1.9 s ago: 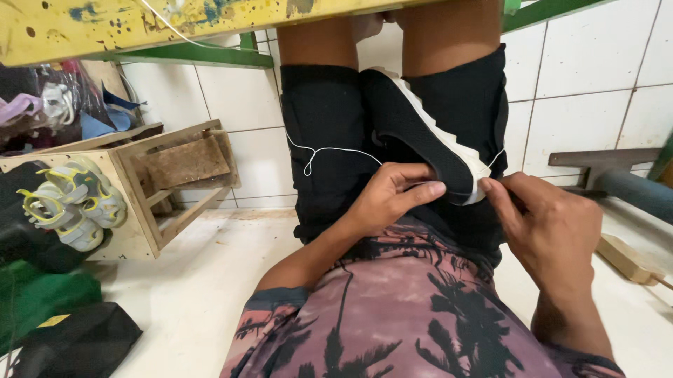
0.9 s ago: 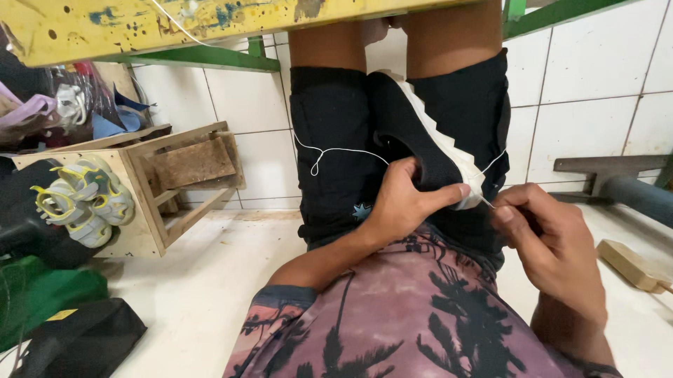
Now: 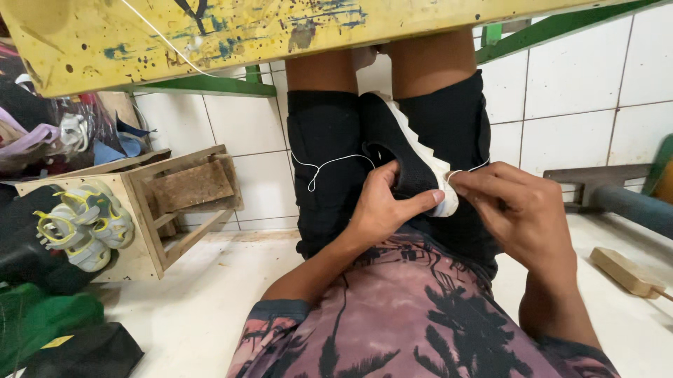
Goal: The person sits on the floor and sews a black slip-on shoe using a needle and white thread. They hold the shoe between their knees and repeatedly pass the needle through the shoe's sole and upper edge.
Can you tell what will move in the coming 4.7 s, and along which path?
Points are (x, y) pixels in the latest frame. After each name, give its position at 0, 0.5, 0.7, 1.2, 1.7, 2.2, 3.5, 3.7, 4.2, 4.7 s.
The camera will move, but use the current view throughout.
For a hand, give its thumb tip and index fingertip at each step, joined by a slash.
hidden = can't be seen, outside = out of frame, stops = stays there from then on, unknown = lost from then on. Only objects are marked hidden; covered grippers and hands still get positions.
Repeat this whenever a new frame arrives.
needle with white thread: (454, 175) (498, 164) (496, 177) (459, 195) (447, 205) (468, 189) (456, 202) (451, 204) (459, 200) (487, 173)
left hand: (440, 194)/(426, 182) (393, 181)/(404, 166) (372, 181)/(389, 176) (383, 185)/(386, 198) (406, 176)/(411, 172) (392, 171)/(399, 168) (431, 191)/(434, 191) (430, 189)/(434, 190) (421, 186)/(424, 192) (446, 208)/(425, 208)
right hand: (460, 188)/(452, 181) (533, 169)/(547, 185) (546, 181)/(556, 174) (428, 208)/(469, 212) (429, 206)/(450, 229) (431, 216)/(458, 194) (427, 216)/(461, 226) (426, 220)/(453, 217) (437, 218)/(462, 212) (488, 202)/(502, 178)

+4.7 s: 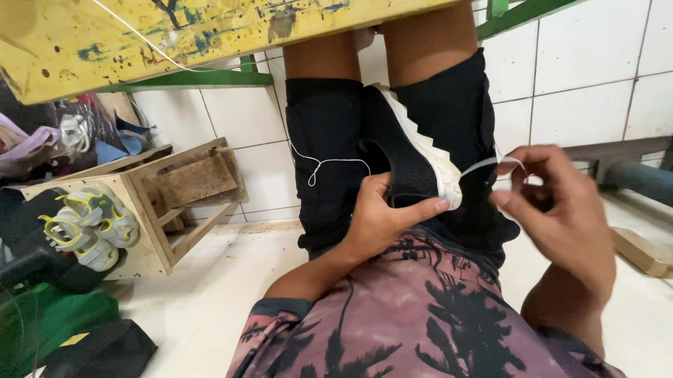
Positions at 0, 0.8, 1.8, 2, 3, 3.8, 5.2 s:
needle with white thread: (489, 164) (457, 184) (458, 181) (457, 180) (472, 174) (479, 175) (496, 191)
left hand: (445, 203)/(424, 203) (442, 195)/(432, 192) (445, 192)/(432, 193) (447, 192)/(431, 192) (412, 176)/(415, 165) (419, 179)/(414, 191) (469, 190)/(456, 171)
right hand: (491, 195)/(506, 169) (466, 206)/(458, 194) (467, 199)/(465, 197) (457, 192)/(467, 192) (484, 185)/(483, 180) (483, 186)/(493, 178) (518, 192)/(514, 201)

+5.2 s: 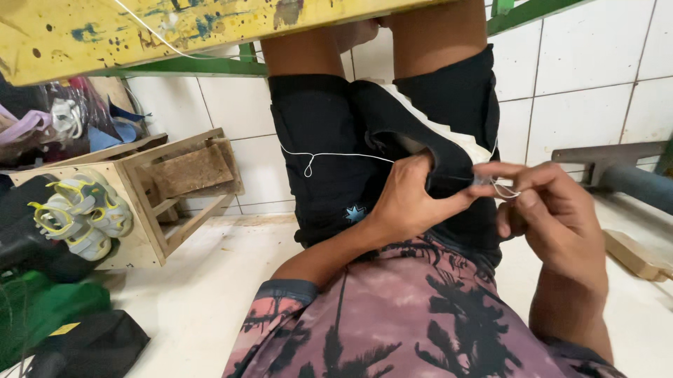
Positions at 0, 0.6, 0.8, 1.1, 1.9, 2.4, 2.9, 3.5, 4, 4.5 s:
black slip-on shoe with white sole: (424, 136) (424, 140) (423, 143) (421, 142) (418, 140) (421, 159) (423, 159) (423, 156) (423, 161) (422, 162)
needle with white thread: (503, 190) (499, 196) (501, 177) (482, 152) (465, 155) (522, 164) (482, 183) (463, 200) (469, 207) (472, 208)
left hand: (475, 189)/(461, 169) (470, 179)/(437, 186) (465, 178)/(453, 171) (459, 174)/(447, 165) (440, 177)/(438, 163) (382, 164)/(416, 173) (414, 171)/(418, 188) (427, 186)/(417, 191) (425, 194)/(437, 161) (425, 194)/(430, 169)
right hand: (525, 192)/(520, 201) (514, 215)/(510, 211) (511, 193)/(509, 196) (491, 163)/(481, 155) (478, 154)/(471, 162) (549, 163)/(560, 168) (450, 205)/(483, 186) (450, 211)/(445, 194) (446, 221)/(479, 219) (453, 224)/(477, 220)

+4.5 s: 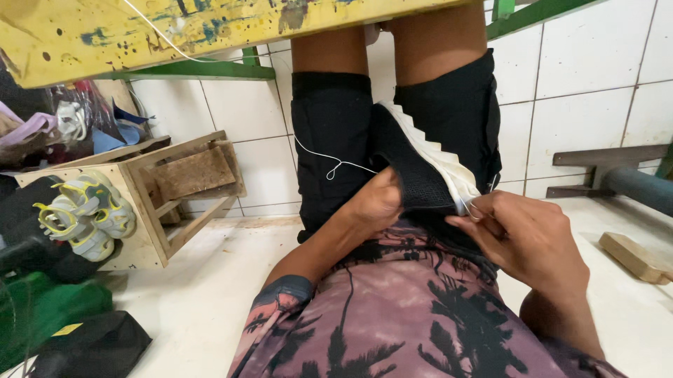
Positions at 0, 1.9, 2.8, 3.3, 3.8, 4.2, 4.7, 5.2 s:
black slip-on shoe with white sole: (423, 163) (383, 158) (408, 151) (410, 151) (415, 148) stops
needle with white thread: (472, 208) (460, 189) (461, 180) (463, 181) (470, 177) (466, 169) (469, 180) (472, 176)
left hand: (426, 195)/(431, 170) (404, 237)/(392, 226) (439, 189)/(431, 180) (444, 190)/(432, 185) (452, 189)/(434, 189) (458, 190)/(435, 188) (409, 171)/(411, 180) (393, 161)/(392, 162)
right hand: (453, 224)/(477, 220) (570, 220)/(618, 187) (468, 199)/(458, 188) (471, 199)/(461, 190) (476, 188)/(476, 187) (472, 182)/(495, 192) (483, 184)/(491, 183) (483, 184)/(497, 178)

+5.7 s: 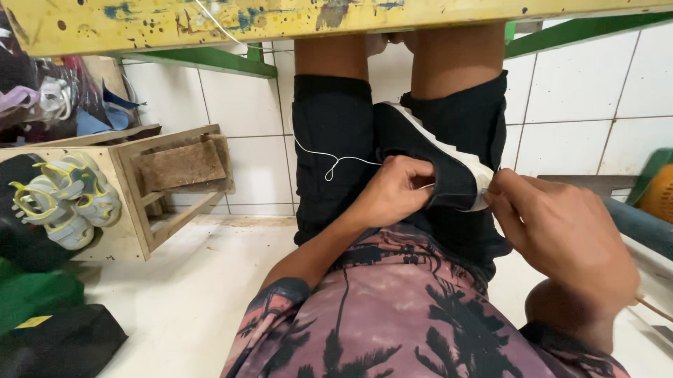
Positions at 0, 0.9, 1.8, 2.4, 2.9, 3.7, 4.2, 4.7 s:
needle with white thread: (487, 190) (496, 192) (519, 199) (515, 204) (503, 163) (490, 169) (509, 186) (475, 192)
left hand: (437, 188)/(451, 186) (438, 194)/(440, 203) (484, 199)/(470, 187) (486, 195)/(467, 171) (479, 190)/(461, 160) (397, 174)/(427, 157) (399, 170)/(390, 192) (440, 169)/(435, 173)
right hand: (497, 200)/(509, 198) (495, 200)/(513, 209) (553, 204)/(543, 203) (528, 225)/(517, 216) (509, 169)/(502, 167) (517, 187)/(517, 166) (471, 189)/(525, 219) (472, 192)/(465, 202)

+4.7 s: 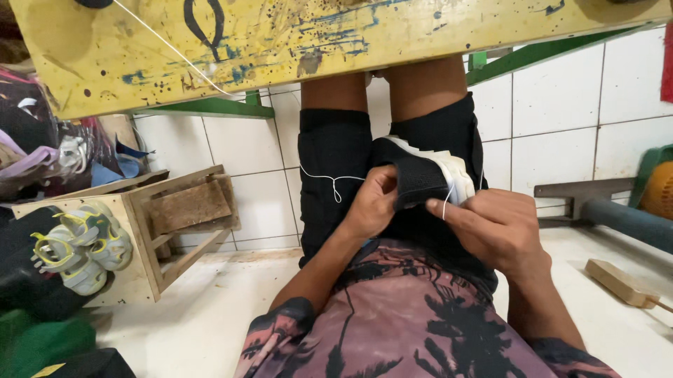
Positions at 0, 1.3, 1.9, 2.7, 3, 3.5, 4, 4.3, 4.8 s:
black slip-on shoe with white sole: (422, 173) (425, 186) (421, 196) (383, 166) (377, 162) (378, 165) (370, 153) (385, 155) (413, 153)
needle with white thread: (447, 201) (477, 226) (483, 219) (426, 189) (422, 189) (422, 188) (409, 175) (418, 173) (471, 171)
left hand: (419, 184)/(416, 188) (407, 194)/(404, 206) (431, 207)/(423, 193) (406, 198)/(391, 184) (399, 188)/(386, 166) (402, 192)/(386, 159) (392, 185)/(375, 140) (413, 192)/(394, 146) (446, 210)/(436, 168)
right hand: (446, 200)/(440, 210) (453, 245)/(487, 241) (487, 220)/(488, 201) (416, 194)/(412, 179) (413, 193)/(411, 177) (429, 188)/(415, 177) (415, 173)/(404, 162) (426, 176)/(421, 157) (482, 184)/(488, 151)

